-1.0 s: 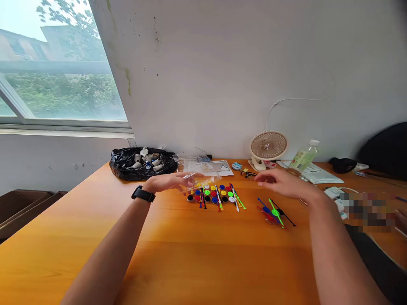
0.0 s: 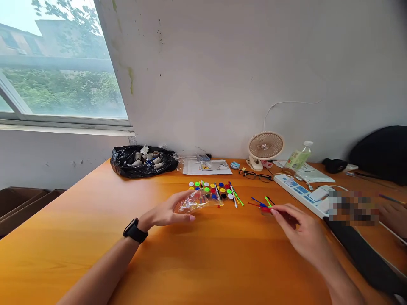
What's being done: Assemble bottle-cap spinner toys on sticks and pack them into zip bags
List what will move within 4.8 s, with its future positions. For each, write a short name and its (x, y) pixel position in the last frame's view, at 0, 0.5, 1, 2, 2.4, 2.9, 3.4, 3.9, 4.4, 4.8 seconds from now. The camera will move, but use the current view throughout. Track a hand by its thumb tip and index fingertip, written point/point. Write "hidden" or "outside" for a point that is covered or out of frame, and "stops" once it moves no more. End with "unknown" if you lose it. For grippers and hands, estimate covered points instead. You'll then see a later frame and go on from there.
clear zip bag: (199, 202) (204, 210) (201, 201) (205, 215) (202, 209) (200, 208) (196, 204) (196, 197) stops
yellow spinner toy: (200, 204) (204, 213) (200, 206) hidden hidden hidden hidden (200, 200) (201, 202) (197, 200)
red spinner toy: (265, 208) (218, 207) (188, 210) (193, 220) (191, 216) (191, 216) hidden hidden hidden hidden
blue spinner toy: (261, 204) (261, 204) (261, 204) (228, 211) (206, 201) (202, 203) (193, 206) (198, 205) (199, 203) (200, 202)
green spinner toy: (269, 202) (269, 202) (271, 208) (238, 211) (218, 192) (212, 192) (210, 187) (224, 177) (196, 191) (187, 203)
left hand: (195, 220)/(200, 192) (204, 230)/(208, 199) (199, 220)/(203, 192) (202, 229)/(209, 199) (204, 221)/(206, 194) (200, 221)/(205, 193) (200, 214)/(200, 188) (206, 207)/(198, 188) (209, 209)/(198, 189) (206, 208)/(201, 190)
right hand: (272, 210)/(268, 210) (220, 200)/(221, 205) (262, 194)/(262, 197) (233, 205)/(236, 209) (211, 193)/(213, 197) (207, 196)/(207, 198) (213, 184)/(213, 182) (225, 174)/(225, 176) (199, 185)/(199, 193) (258, 179)/(250, 177)

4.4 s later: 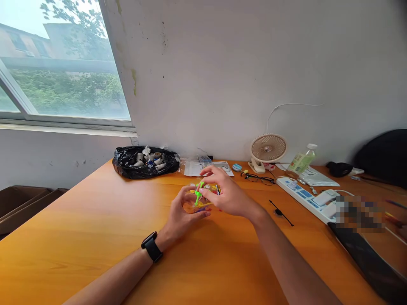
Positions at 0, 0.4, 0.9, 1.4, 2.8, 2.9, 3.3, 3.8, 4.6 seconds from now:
clear zip bag: (197, 200) (196, 198) (204, 212) (204, 212) (205, 217) (205, 217) (205, 217) (205, 218) (203, 235)
yellow spinner toy: (202, 205) (198, 203) (209, 212) (210, 211) (210, 215) (209, 217) (209, 220) (208, 222) (207, 236)
red spinner toy: hidden hidden (213, 218) (214, 217) (213, 224) (214, 225) (214, 228) (213, 230) hidden
blue spinner toy: (201, 206) (201, 204) (210, 216) (210, 215) (210, 222) (210, 223) (211, 226) (210, 227) (210, 241)
green spinner toy: (198, 194) (189, 206) (198, 216) (199, 216) (196, 226) (197, 223) (197, 222) (196, 223) (194, 238)
black spinner toy: (279, 212) (279, 212) (275, 197) (215, 188) (204, 219) (204, 218) (205, 218) (203, 219) (202, 232)
left hand: (211, 212)/(199, 191) (207, 211)/(202, 192) (211, 221)/(208, 206) (212, 220)/(211, 206) (210, 212)/(212, 205) (206, 205)/(209, 201) (197, 196)/(199, 191) (199, 197)/(198, 193) (206, 207)/(207, 207)
right hand: (202, 188)/(201, 195) (261, 182)/(253, 180) (274, 198)/(271, 196) (227, 187)/(221, 197) (221, 198)/(215, 195) (218, 198)/(216, 200) (218, 198)/(213, 194) (219, 196)/(214, 197) (207, 206)/(206, 207)

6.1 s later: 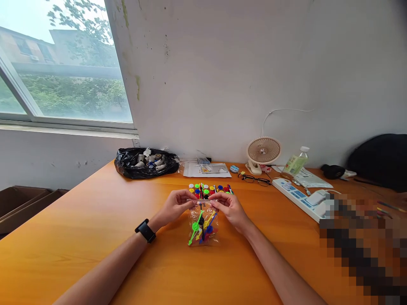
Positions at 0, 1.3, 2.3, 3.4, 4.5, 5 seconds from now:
clear zip bag: (203, 225) (205, 227) (149, 189) (145, 191) stops
black bottle cap: hidden hidden (192, 197) hidden (210, 217) (209, 216)
black plastic stick: hidden hidden (204, 196) (204, 196) (207, 208) (204, 217)
left hand: (199, 202)/(197, 202) (201, 203)/(197, 208) (149, 185)/(152, 184) (189, 205)/(190, 204) (216, 223)/(213, 217) (216, 222)/(215, 213)
right hand: (211, 202)/(209, 199) (209, 203)/(215, 214) (215, 198)/(219, 210) (207, 209)/(203, 208) (213, 213)/(213, 211) (213, 217)/(212, 216)

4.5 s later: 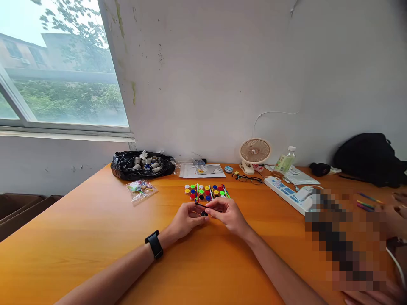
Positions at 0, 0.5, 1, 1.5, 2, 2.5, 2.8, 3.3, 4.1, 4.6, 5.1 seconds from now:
black bottle cap: (204, 214) (203, 213) (202, 212) (205, 214) (201, 206) (200, 206) (202, 212) (207, 217) (202, 228) stops
black plastic stick: (202, 206) (199, 215) (200, 213) (203, 218) (203, 208) (200, 205) (201, 209) (205, 213) (200, 227) stops
left hand: (210, 219)/(207, 214) (210, 218)/(209, 211) (206, 215)/(207, 212) (204, 216)/(206, 210) (201, 210)/(201, 205) (199, 204)/(201, 202) (202, 208)/(200, 210) (204, 217)/(202, 223) (188, 202)/(192, 194) (194, 191)/(196, 191) (193, 190)/(194, 190)
right hand: (207, 210)/(207, 209) (207, 214)/(206, 214) (208, 213)/(208, 215) (209, 212)/(209, 212) (217, 204)/(221, 227) (216, 201)/(215, 207) (207, 215)/(207, 202) (208, 219)/(205, 218) (206, 229)/(208, 230) (208, 215)/(210, 220) (209, 212)/(215, 224)

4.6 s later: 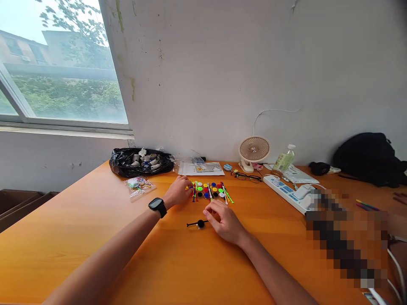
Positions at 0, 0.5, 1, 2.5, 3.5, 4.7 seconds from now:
blue plastic stick: (193, 195) (193, 195) (193, 195) (204, 198) (202, 197) (200, 202)
left hand: (192, 188)/(194, 188) (192, 187)/(192, 187) (189, 191)/(197, 191) (201, 192)/(201, 194) (201, 201)/(200, 198) (202, 205)/(204, 200)
right hand: (206, 211)/(208, 217) (207, 208)/(213, 220) (208, 208)/(210, 221) (210, 200)/(209, 205) (206, 201)/(205, 202) (208, 204)/(203, 205)

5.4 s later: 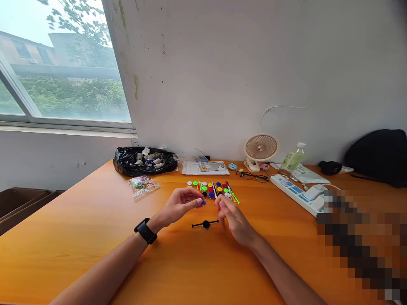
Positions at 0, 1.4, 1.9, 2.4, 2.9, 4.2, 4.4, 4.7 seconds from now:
black bottle cap: (206, 224) (206, 224) (207, 228) (209, 231) stops
black plastic stick: (205, 224) (205, 224) (206, 233) (209, 234) (213, 235) stops
blue bottle cap: (203, 202) (187, 189) (194, 200) (202, 226) stops
blue plastic stick: (203, 203) (188, 189) (197, 199) (199, 222) (201, 228) stops
left hand: (203, 201)/(203, 199) (186, 190)/(186, 181) (196, 203)/(196, 201) (191, 208)/(199, 206) (192, 200)/(194, 198) (197, 198)/(196, 193) (198, 199)/(197, 195) (199, 200)/(198, 197)
right hand: (221, 201)/(217, 209) (211, 212)/(215, 216) (206, 231)/(207, 229) (205, 232)/(207, 227) (204, 202)/(206, 205) (205, 195)/(207, 200) (206, 194)/(207, 199) (201, 199)/(202, 197)

